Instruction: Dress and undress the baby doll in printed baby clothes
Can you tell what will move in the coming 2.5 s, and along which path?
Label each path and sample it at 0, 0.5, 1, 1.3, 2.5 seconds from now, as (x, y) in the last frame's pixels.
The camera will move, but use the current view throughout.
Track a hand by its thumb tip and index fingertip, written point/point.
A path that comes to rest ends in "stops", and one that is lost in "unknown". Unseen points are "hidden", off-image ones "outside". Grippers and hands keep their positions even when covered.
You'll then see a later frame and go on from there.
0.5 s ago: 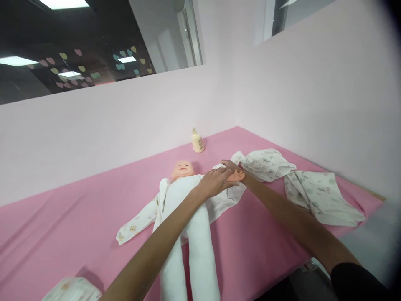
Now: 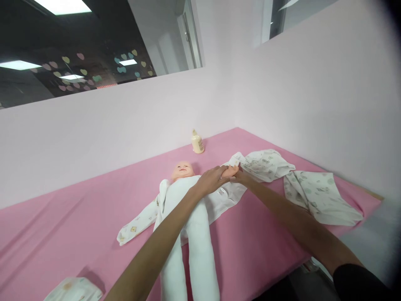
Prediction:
baby doll with white cloth body: (188, 213) (190, 214) (192, 214) (193, 211) (197, 209)
white baby shirt with orange prints: hidden (219, 195) (220, 194) (220, 193) (210, 188)
left hand: (234, 177)/(230, 174) (230, 177)/(223, 177) (226, 174)/(221, 176) (221, 175)/(220, 178) (207, 180)/(208, 180)

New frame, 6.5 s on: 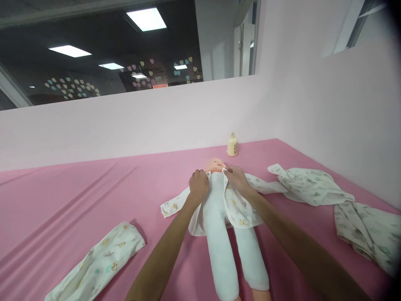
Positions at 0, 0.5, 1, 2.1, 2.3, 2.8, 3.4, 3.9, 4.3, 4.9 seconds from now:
left hand: (204, 177)/(205, 179) (209, 172)/(206, 168) (215, 174)/(213, 172) (211, 172)/(208, 178) (212, 170)/(209, 178) (212, 173)/(215, 176) (216, 174)/(218, 176) (216, 174)/(220, 173) (215, 174)/(220, 175) (217, 173)/(219, 177)

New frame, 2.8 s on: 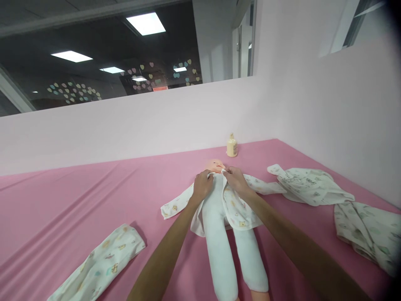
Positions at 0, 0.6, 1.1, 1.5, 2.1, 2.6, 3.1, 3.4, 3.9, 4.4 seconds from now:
right hand: (224, 172)/(223, 176) (224, 172)/(223, 176) (224, 173)/(222, 175) (223, 172)/(223, 177) (220, 174)/(220, 180) (219, 175)/(220, 183) (218, 177)/(214, 183) (216, 177)/(212, 182) (216, 178)/(210, 181) (217, 180)/(214, 171)

